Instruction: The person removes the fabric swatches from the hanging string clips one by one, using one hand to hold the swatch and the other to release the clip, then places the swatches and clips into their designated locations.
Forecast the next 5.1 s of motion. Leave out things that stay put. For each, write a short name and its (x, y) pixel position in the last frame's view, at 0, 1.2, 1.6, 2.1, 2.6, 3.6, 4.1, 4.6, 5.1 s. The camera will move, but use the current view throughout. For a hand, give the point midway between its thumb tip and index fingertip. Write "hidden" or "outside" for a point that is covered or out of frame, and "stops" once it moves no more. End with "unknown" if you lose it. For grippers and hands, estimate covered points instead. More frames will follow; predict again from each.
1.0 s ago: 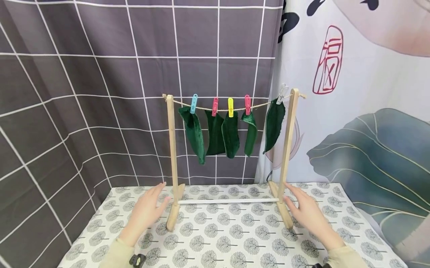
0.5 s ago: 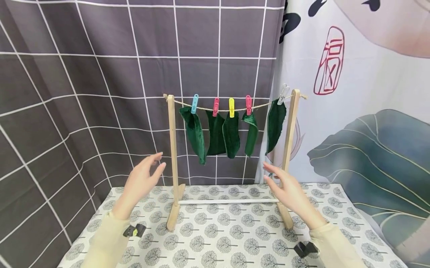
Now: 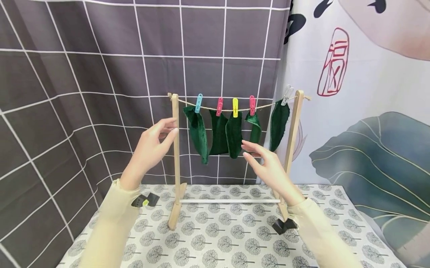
light blue clothespin: (199, 103) (199, 103) (198, 105) (198, 106) (198, 106) (199, 97) (197, 93) (190, 92) (175, 109)
crumpled green fabric swatch: (198, 133) (198, 133) (199, 136) (200, 138) (201, 138) (204, 139) (208, 140) (215, 141) (235, 146)
left hand: (179, 126) (206, 93) (205, 97) (204, 98) (204, 97) (204, 87) (201, 82) (195, 83) (178, 99)
right hand: (246, 148) (208, 127) (204, 119) (203, 120) (203, 121) (206, 122) (209, 122) (220, 123) (243, 127)

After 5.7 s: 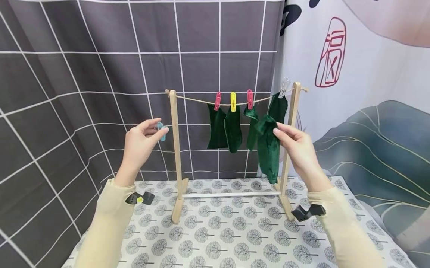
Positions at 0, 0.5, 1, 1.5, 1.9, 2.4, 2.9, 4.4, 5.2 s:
light blue clothespin: (161, 132) (154, 145) (154, 166) (157, 189) (157, 199) (160, 202) stops
crumpled green fabric swatch: (268, 148) (295, 156) (312, 172) (316, 191) (310, 204) (307, 207) (301, 206) (297, 211) (297, 211)
left hand: (165, 124) (158, 142) (158, 164) (158, 190) (160, 201) (162, 202) (162, 204) stops
right hand: (276, 126) (308, 136) (327, 153) (328, 175) (321, 189) (316, 190) (307, 190) (298, 198) (298, 198)

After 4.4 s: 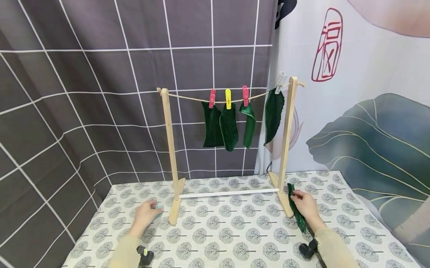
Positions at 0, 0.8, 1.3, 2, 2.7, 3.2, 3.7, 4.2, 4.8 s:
left hand: (161, 207) (162, 207) (158, 205) (163, 184) (178, 162) (183, 137) (195, 115) (209, 98) (218, 92)
right hand: (297, 195) (297, 195) (302, 196) (297, 182) (281, 167) (255, 148) (232, 123) (218, 113) (217, 111)

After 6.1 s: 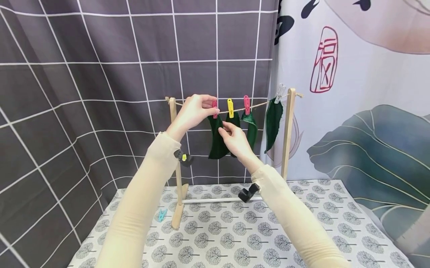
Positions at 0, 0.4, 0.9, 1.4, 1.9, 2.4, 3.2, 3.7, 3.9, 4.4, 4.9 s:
red clothespin: (215, 109) (215, 109) (215, 106) (212, 100) (205, 102) (196, 104) (170, 123) (155, 130) (150, 133) (142, 149) (143, 170)
dark green rectangular fabric swatch: (217, 138) (218, 139) (218, 138) (220, 141) (223, 145) (228, 147) (254, 147) (270, 148) (278, 149) (300, 156) (315, 172)
left hand: (221, 105) (221, 105) (220, 100) (215, 92) (211, 96) (203, 104) (176, 121) (161, 128) (156, 131) (147, 147) (145, 168)
right hand: (223, 125) (223, 126) (223, 125) (224, 129) (229, 133) (233, 134) (262, 136) (280, 137) (290, 138) (312, 145) (326, 162)

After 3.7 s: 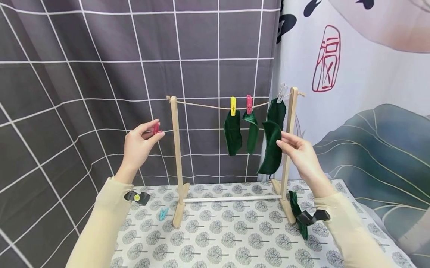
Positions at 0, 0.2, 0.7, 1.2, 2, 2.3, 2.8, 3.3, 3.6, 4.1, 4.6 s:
red clothespin: (157, 129) (151, 132) (143, 148) (143, 169) (147, 199) (150, 204) (152, 204) (154, 204) (155, 205) stops
dark green rectangular fabric swatch: (272, 147) (279, 150) (301, 156) (314, 172) (329, 196) (327, 203) (316, 206) (311, 208) stops
left hand: (162, 127) (157, 130) (148, 146) (146, 167) (149, 201) (152, 204) (154, 206) (155, 206) stops
right hand: (282, 137) (292, 137) (314, 145) (328, 161) (340, 188) (336, 193) (323, 195) (316, 197) (314, 198) (313, 201) (312, 202)

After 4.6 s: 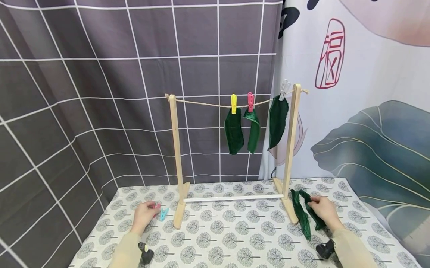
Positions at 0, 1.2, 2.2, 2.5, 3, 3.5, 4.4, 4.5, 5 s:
left hand: (159, 207) (152, 207) (178, 175) (179, 159) (183, 137) (204, 122) (233, 97) (234, 95) (238, 97)
right hand: (315, 201) (319, 197) (302, 170) (290, 156) (274, 142) (262, 132) (243, 116) stops

